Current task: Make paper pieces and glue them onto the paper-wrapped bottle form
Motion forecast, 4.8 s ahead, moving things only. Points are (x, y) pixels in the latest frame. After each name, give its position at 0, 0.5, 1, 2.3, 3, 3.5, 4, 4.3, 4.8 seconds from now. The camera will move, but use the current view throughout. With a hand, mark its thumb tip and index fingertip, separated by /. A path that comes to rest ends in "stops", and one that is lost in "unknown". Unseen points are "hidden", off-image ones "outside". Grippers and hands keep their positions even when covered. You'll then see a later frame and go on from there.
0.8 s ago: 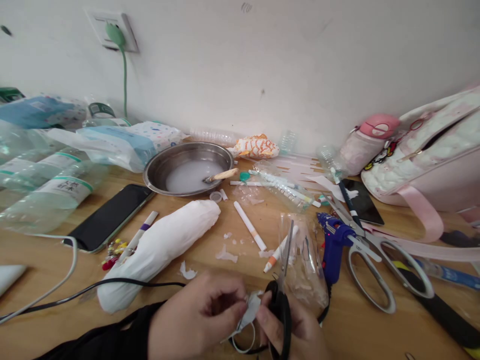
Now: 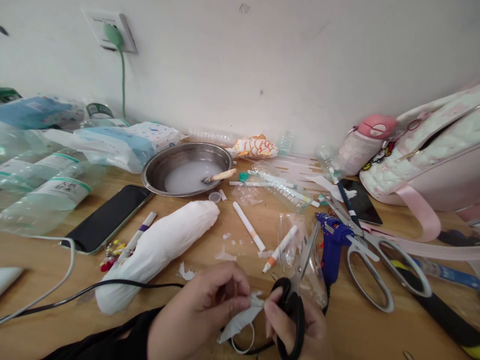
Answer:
black-handled scissors: (295, 286) (284, 288) (276, 291) (295, 279) (294, 278) (296, 274) (304, 272) (312, 275) (299, 281)
long white paper strip: (241, 319) (241, 319) (241, 319) (241, 319) (241, 319) (248, 312) (260, 321) (249, 284) (243, 282)
white plastic ring: (242, 337) (242, 337) (242, 337) (242, 337) (242, 337) (242, 337) (243, 332) (244, 301) (251, 290)
small clear plastic fin piece: (256, 299) (254, 301) (254, 300) (240, 268) (237, 276) stops
left hand: (249, 300)/(245, 302) (252, 300)/(259, 299) (255, 307)/(256, 301) (237, 265)/(237, 269) (234, 277)/(229, 285) (250, 334)/(228, 327) (245, 320)/(233, 323) (246, 281)/(234, 292) (249, 274)/(244, 292)
right hand: (262, 301)/(267, 310) (262, 318)/(261, 320) (250, 312)/(255, 322) (268, 289)/(269, 303) (267, 290)/(270, 299) (273, 281)/(274, 293) (276, 281)/(277, 291) (282, 281)/(284, 287) (276, 283)/(269, 301)

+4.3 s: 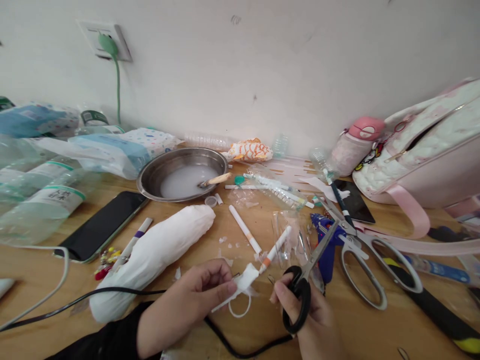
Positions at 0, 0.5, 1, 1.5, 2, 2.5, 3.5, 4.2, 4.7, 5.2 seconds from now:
black-handled scissors: (305, 275) (293, 281) (298, 276) (284, 177) (274, 268) (278, 269) (282, 264) (286, 271) (295, 269) (282, 265)
long white paper strip: (240, 285) (234, 282) (228, 266) (224, 267) (217, 255) (232, 275) (237, 292) (230, 299) (226, 288) (231, 308)
white plastic ring: (239, 303) (246, 292) (264, 292) (258, 201) hidden hidden (265, 228) stops
left hand: (241, 283)/(229, 294) (244, 276)/(239, 295) (235, 261)/(225, 275) (232, 261)/(221, 262) (217, 265)/(213, 270) (227, 282)/(219, 281) (239, 296)/(226, 313) (238, 293)/(238, 297) (242, 290)/(228, 300) (241, 286)/(237, 302)
right hand: (276, 282)/(278, 288) (270, 284)/(264, 303) (270, 288)/(268, 303) (280, 193)/(278, 199) (266, 289)/(266, 304) (264, 281)/(264, 290) (248, 291)/(256, 286) (250, 288)/(259, 287) (256, 279)/(265, 281) (250, 283)/(260, 285)

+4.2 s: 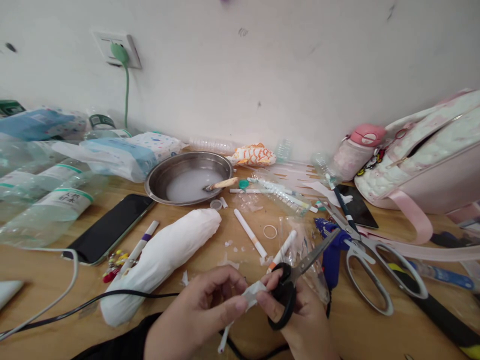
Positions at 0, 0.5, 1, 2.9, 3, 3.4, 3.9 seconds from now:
black-handled scissors: (295, 275) (303, 273) (289, 269) (273, 277) (273, 277) (271, 273) (268, 261)
long white paper strip: (245, 301) (241, 290) (245, 310) hidden hidden (219, 266) (219, 266)
left hand: (250, 296)/(248, 301) (253, 294)/(238, 304) (252, 289)/(247, 305) unknown
right hand: (260, 292)/(268, 291) (266, 283)/(274, 284) (259, 287)/(268, 289) (252, 301)/(260, 304) (251, 302)/(259, 305) (263, 296)/(260, 299) (280, 281)/(280, 271)

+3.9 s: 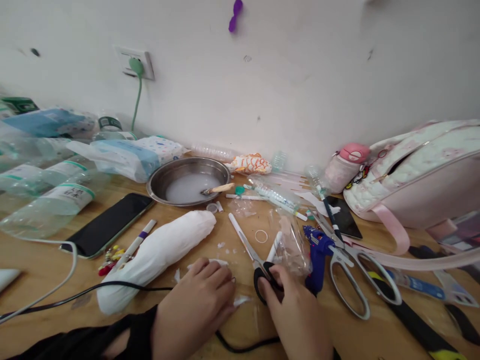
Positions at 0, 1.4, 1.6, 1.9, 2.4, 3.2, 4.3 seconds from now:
black-handled scissors: (257, 263) (260, 240) stops
small white paper scrap: (241, 300) (273, 287) (312, 283) hidden hidden hidden hidden
squarish white paper piece: hidden hidden hidden hidden hidden (217, 288) (223, 315)
left hand: (238, 302)/(238, 300) (231, 284)/(233, 287) (230, 283)/(235, 285) unknown
right hand: (267, 280)/(268, 273) (278, 283)/(267, 284) (317, 287)/(309, 289) unknown

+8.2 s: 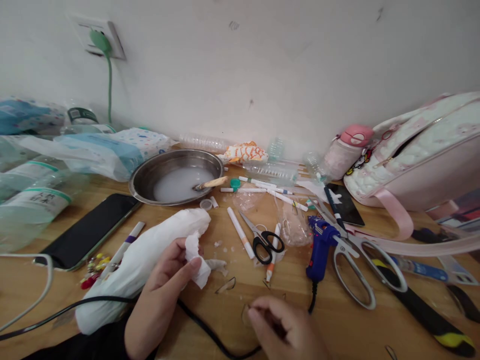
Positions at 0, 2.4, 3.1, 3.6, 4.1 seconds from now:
squarish white paper piece: (197, 259) (224, 325) (217, 289) (223, 286) (226, 286)
left hand: (204, 253)/(203, 251) (207, 349)/outside (216, 279)/(229, 268) (214, 275)/(229, 259) (225, 287)/(235, 261)
right hand: (249, 305)/(247, 320) (300, 260)/(310, 280) (285, 267)/(285, 276) outside (265, 318)/(260, 296)

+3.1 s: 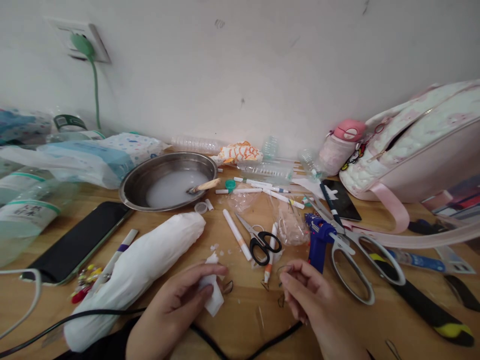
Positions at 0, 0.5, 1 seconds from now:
squarish white paper piece: (212, 295) (219, 291) (222, 291)
left hand: (211, 285)/(225, 272) (209, 280)/(224, 263) (221, 293)/(230, 265)
right hand: (280, 268)/(282, 277) outside (263, 321)/(258, 299)

